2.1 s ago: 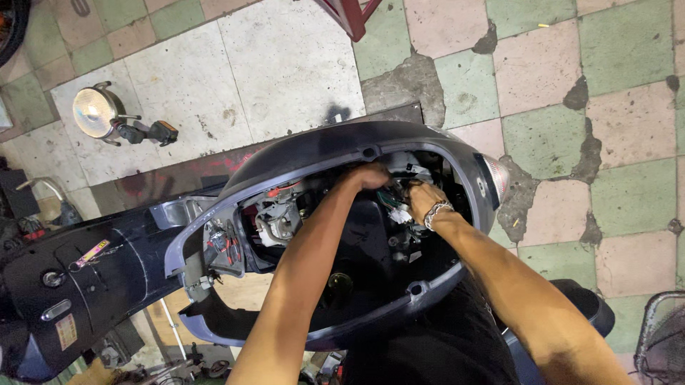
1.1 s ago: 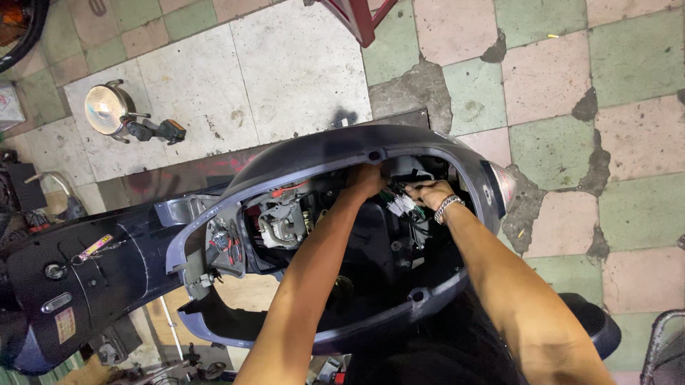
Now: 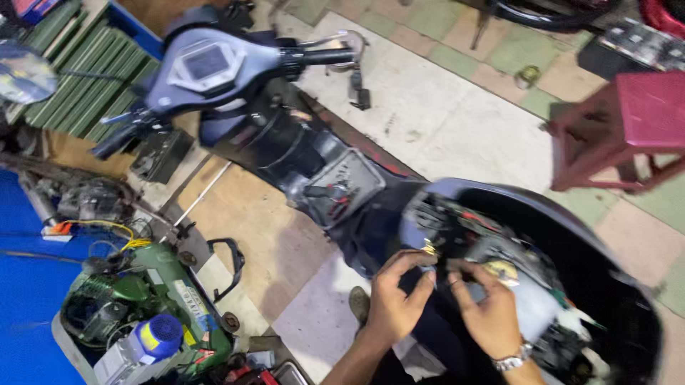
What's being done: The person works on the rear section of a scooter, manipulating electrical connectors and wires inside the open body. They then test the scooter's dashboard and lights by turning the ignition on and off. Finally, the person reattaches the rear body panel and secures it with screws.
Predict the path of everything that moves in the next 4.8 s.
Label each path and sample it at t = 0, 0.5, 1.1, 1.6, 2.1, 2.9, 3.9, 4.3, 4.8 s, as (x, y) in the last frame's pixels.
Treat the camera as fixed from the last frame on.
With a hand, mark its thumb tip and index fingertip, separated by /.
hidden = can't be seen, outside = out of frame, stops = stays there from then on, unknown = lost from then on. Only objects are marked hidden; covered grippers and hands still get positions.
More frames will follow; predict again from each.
left hand: (436, 273)/(434, 257) (105, 312)/(111, 272) (253, 163)/(252, 157) (158, 125)/(131, 112) (171, 121)/(125, 100) (168, 120)/(124, 102) outside (342, 299)/(346, 288) (165, 123)/(135, 103)
right hand: (452, 277)/(454, 263) (281, 209)/(284, 200) (303, 92)/(297, 100) (297, 86)/(297, 94) (298, 97)/(304, 100) (280, 182)/(281, 182) (407, 384)/(413, 379) (361, 304)/(369, 295) (210, 217)/(218, 210)

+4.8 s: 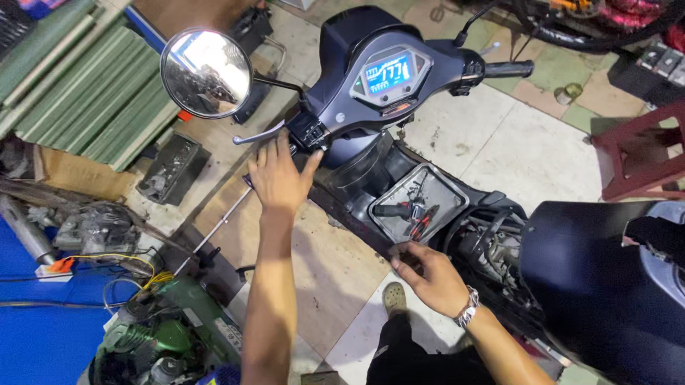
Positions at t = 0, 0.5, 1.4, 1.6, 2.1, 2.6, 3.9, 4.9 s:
left hand: (321, 152)/(282, 128) (317, 154)/(284, 137) outside outside outside (565, 280)/(549, 272) (429, 230)/(416, 219) outside
right hand: (398, 266)/(396, 255) (401, 250)/(402, 243) outside outside outside (648, 297)/(635, 284) (467, 87)/(481, 59) outside

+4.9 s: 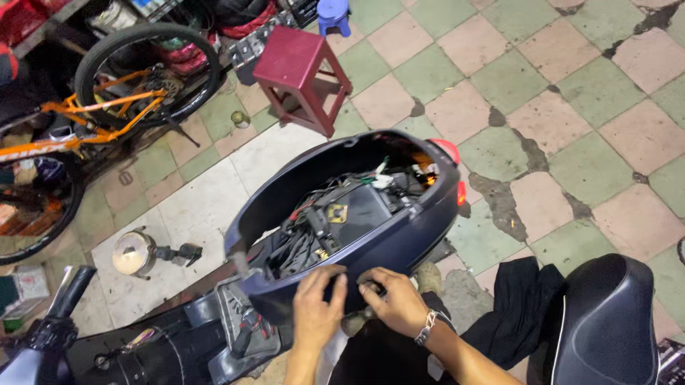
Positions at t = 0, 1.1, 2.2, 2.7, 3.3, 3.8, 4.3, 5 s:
dark blue scooter rear body panel: (348, 225) (348, 225) (348, 225) (348, 225) (367, 206) (350, 225) (341, 239) (308, 248)
left hand: (344, 278)/(343, 270) (92, 290)/(33, 280) (105, 296)/(71, 288) (222, 305)/(217, 293) (270, 263)/(249, 272) (258, 311)/(229, 300) (268, 312)/(252, 299) (136, 329)/(151, 328)
right hand: (363, 289)/(362, 282) (178, 351)/(186, 336) outside/(134, 371) (260, 277)/(266, 268) (435, 179)/(458, 164) (423, 232)/(455, 207) (371, 263)/(404, 233) outside/(178, 383)

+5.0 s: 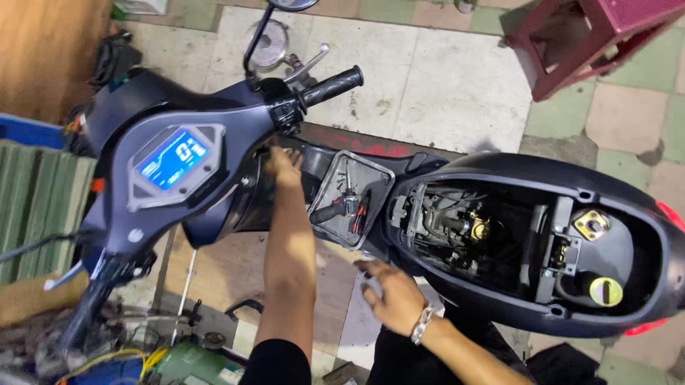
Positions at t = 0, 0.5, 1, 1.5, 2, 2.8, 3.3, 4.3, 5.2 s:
dark blue scooter rear body panel: (541, 244) (541, 244) (569, 251) (602, 259) (578, 255) (538, 237) (441, 230) (448, 222) (452, 217)
ignition key with pink tag: (273, 158) (287, 147) (287, 147) (287, 147) (287, 147) (287, 147) hidden hidden hidden
left hand: (273, 140)/(283, 149) (356, 191)/(361, 202) (439, 266)/(415, 260) (427, 267)/(426, 265) (433, 264)/(420, 261) (415, 275)/(412, 273) (389, 227)/(384, 222) (426, 269)/(429, 270) (444, 258)/(450, 255)
right hand: (364, 290)/(360, 267) (473, 284)/(476, 269) (635, 276)/outside (643, 280)/(680, 231) (639, 280)/(665, 235) (485, 283)/(487, 255) (410, 268)/(420, 246) (414, 263)/(427, 242) (419, 257)/(429, 235)

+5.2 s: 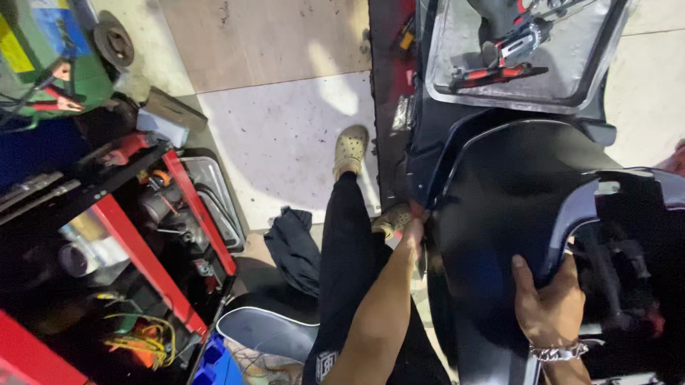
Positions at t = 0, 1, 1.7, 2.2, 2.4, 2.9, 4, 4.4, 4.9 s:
dark blue scooter rear body panel: (557, 257) (530, 251) (531, 248) (553, 251) (559, 258) (535, 275) (528, 318) (517, 324) (517, 324)
left hand: (426, 214)/(432, 219) (424, 216)/(429, 219) (424, 215)/(429, 217) (415, 220)/(408, 212) (442, 190)/(433, 172) (475, 165)/(457, 144) outside outside outside
right hand: (514, 264)/(555, 265) (546, 289)/(577, 283) (526, 278)/(552, 272) (501, 255)/(533, 255) (502, 252)/(536, 256) (496, 247)/(532, 237) outside outside outside

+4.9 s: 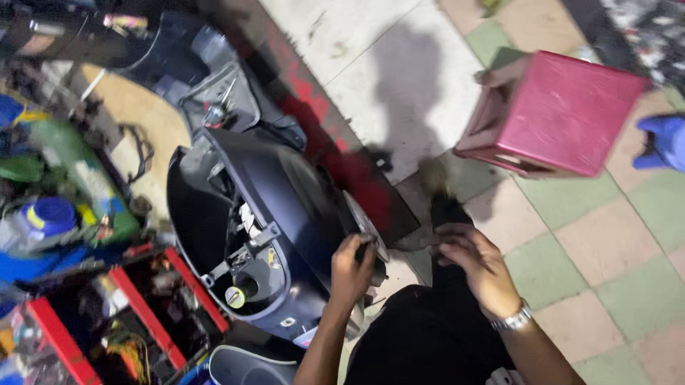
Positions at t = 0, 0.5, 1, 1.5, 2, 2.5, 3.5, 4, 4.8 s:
dark blue scooter rear body panel: (262, 235) (249, 223) (230, 233) (230, 231) (243, 237) (257, 232) (237, 244) stops
small metal screw: hidden hidden hidden hidden hidden hidden hidden (213, 100) (259, 66)
left hand: (373, 252)/(372, 243) (337, 174)/(342, 170) (328, 186)/(334, 180) (325, 183)/(334, 180) (332, 173)/(336, 178) (288, 113)/(289, 120) (209, 89)/(201, 87) (220, 102)/(207, 98) (260, 65)/(259, 66)
right hand: (447, 252)/(441, 234) (323, 162)/(325, 162) (301, 164)/(307, 165) (297, 157)/(300, 157) (302, 160)/(300, 153) (316, 156)/(318, 163) (332, 140)/(331, 138) (324, 135)/(324, 135) (334, 130)/(332, 130)

